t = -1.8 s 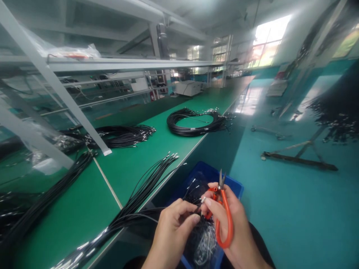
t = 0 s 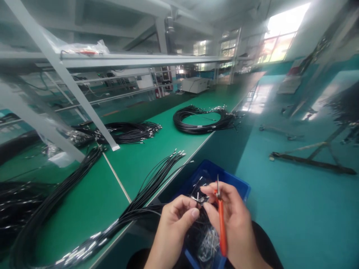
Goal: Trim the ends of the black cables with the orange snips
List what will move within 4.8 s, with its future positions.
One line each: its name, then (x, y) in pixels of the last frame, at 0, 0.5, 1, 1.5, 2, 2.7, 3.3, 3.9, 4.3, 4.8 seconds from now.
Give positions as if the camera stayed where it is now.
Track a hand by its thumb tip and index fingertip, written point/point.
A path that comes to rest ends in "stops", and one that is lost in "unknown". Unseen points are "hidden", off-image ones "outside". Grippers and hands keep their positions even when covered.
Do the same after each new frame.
orange-handled snips: (221, 215) (208, 216) (207, 227) (208, 224) (210, 226) (220, 219) (222, 209) (219, 225) (218, 223) (231, 217)
thin black cable: (199, 203) (195, 204) (189, 199) (194, 199) (192, 198) (196, 197) (205, 205) (193, 201) (194, 202) (209, 213)
left hand: (200, 209)/(199, 215) (194, 204)/(192, 210) (192, 200)/(191, 200) (194, 201)/(197, 203) (192, 201)/(193, 202) (194, 200)/(198, 201) (202, 206)/(203, 215) (194, 203)/(192, 207) (195, 204)/(193, 210) (201, 213)/(202, 213)
right hand: (204, 200)/(212, 188) (206, 208)/(200, 201) (191, 232)/(193, 228) (191, 225)/(195, 219) (196, 228)/(198, 228) (203, 221)/(208, 208) (201, 197)/(210, 189) (214, 233)/(205, 226) (208, 221)/(200, 220) (213, 220)/(210, 214)

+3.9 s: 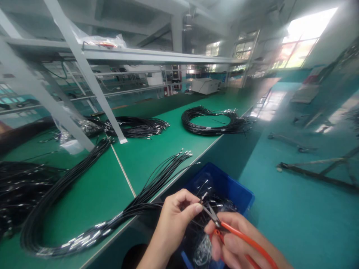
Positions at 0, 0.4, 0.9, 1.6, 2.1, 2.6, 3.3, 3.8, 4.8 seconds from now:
orange-handled snips: (229, 232) (227, 229) (241, 225) (244, 219) (250, 215) (238, 210) (226, 215) stops
thin black cable: (201, 203) (202, 204) (215, 217) (184, 169) hidden hidden hidden hidden hidden
thin black cable: hidden hidden hidden hidden (213, 204) (214, 207) (206, 209) (196, 202) (203, 206)
left hand: (203, 205)/(200, 209) (204, 206)/(201, 212) (207, 216)/(208, 216) (181, 173)/(181, 164) (208, 206)/(212, 204) (214, 212)/(216, 215) (207, 208)/(209, 213) (194, 200)/(199, 196) (203, 210)/(201, 215)
right hand: (225, 239)/(213, 231) (217, 226)/(207, 224) (221, 226)/(217, 218) (225, 212)/(224, 201) (231, 201)/(232, 192) (221, 196)/(226, 187) (212, 206)/(211, 197) (211, 203)/(213, 196) (207, 201)/(214, 190)

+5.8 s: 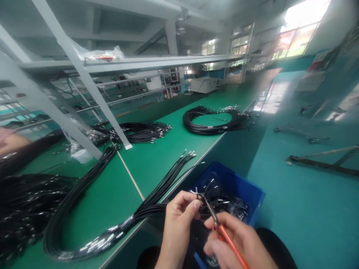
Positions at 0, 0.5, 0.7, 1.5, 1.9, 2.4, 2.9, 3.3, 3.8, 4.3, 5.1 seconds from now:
orange-handled snips: (223, 232) (219, 228) (221, 227) (223, 227) (240, 217) (236, 213) (237, 215) (233, 229) (232, 227) (238, 230) (246, 212)
thin black cable: (200, 200) (204, 201) (204, 199) (206, 199) (213, 202) (215, 207) (213, 205) (205, 202) (206, 205) (214, 212) (160, 178)
left hand: (200, 201)/(200, 204) (206, 204)/(205, 205) (206, 203)/(204, 203) (208, 202)/(207, 205) (210, 204)/(211, 208) (212, 210)/(216, 216) (210, 207)/(211, 213) (205, 203)/(202, 209) (207, 206)/(204, 212) (215, 221)/(217, 223) (162, 181)/(161, 177)
right hand: (206, 238)/(207, 226) (200, 226)/(203, 220) (203, 224)/(206, 222) (205, 229)/(210, 230) (221, 213)/(226, 200) (214, 200)/(222, 193) (217, 201)/(221, 192) (225, 241)/(217, 236) (222, 229)/(214, 226) (220, 242)/(217, 227) (224, 203)/(226, 196)

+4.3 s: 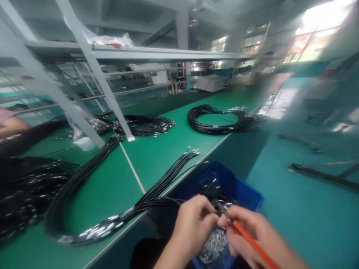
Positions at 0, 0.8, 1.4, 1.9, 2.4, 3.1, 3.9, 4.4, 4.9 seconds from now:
orange-handled snips: (242, 232) (252, 215) (253, 219) (243, 213) (231, 211) (230, 208) (230, 208) (233, 216) (228, 210)
thin black cable: (217, 211) (163, 172) (171, 166) stops
thin black cable: hidden hidden (223, 210) (219, 211) (214, 205) (203, 196) (209, 204) stops
left hand: (218, 220)/(220, 223) (165, 175)/(164, 171) (223, 213)/(218, 218) (223, 213)/(215, 218) (215, 201)/(212, 209) (199, 198)/(206, 194) (211, 208)/(207, 215) (206, 206)/(203, 210) (208, 208)/(205, 213)
right hand: (224, 242)/(220, 226) (229, 204)/(231, 197) (231, 205)/(236, 194) (222, 201)/(228, 192) (215, 200)/(217, 193) (218, 198)/(217, 188) (212, 193)/(221, 184) (214, 200)/(221, 188) (212, 196)/(217, 187)

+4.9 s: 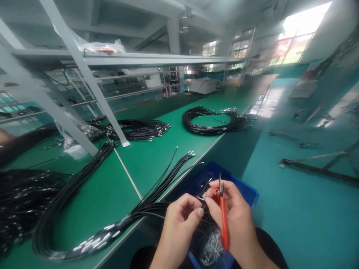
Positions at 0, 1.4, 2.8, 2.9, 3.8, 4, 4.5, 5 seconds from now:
right hand: (207, 197)/(212, 187) (212, 200)/(215, 190) (206, 192)/(209, 185) (206, 192)/(209, 185) (208, 193)/(212, 186) (206, 194)/(210, 185) (207, 193)/(210, 186) (207, 189)/(210, 182)

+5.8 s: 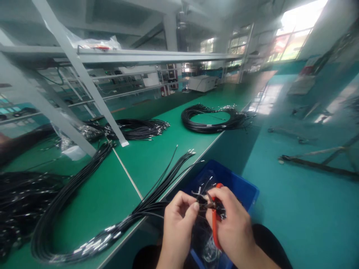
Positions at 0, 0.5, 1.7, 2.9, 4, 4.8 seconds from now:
orange-handled snips: (215, 213) hidden (220, 223) (232, 215) (234, 222) hidden
thin black cable: (200, 201) (194, 195) (200, 197) (207, 204) (214, 216) (221, 193)
left hand: (198, 202)/(197, 208) (193, 198)/(192, 200) (200, 201)/(203, 202) (203, 206)/(206, 213) (203, 209)/(207, 211) (224, 198)/(221, 188)

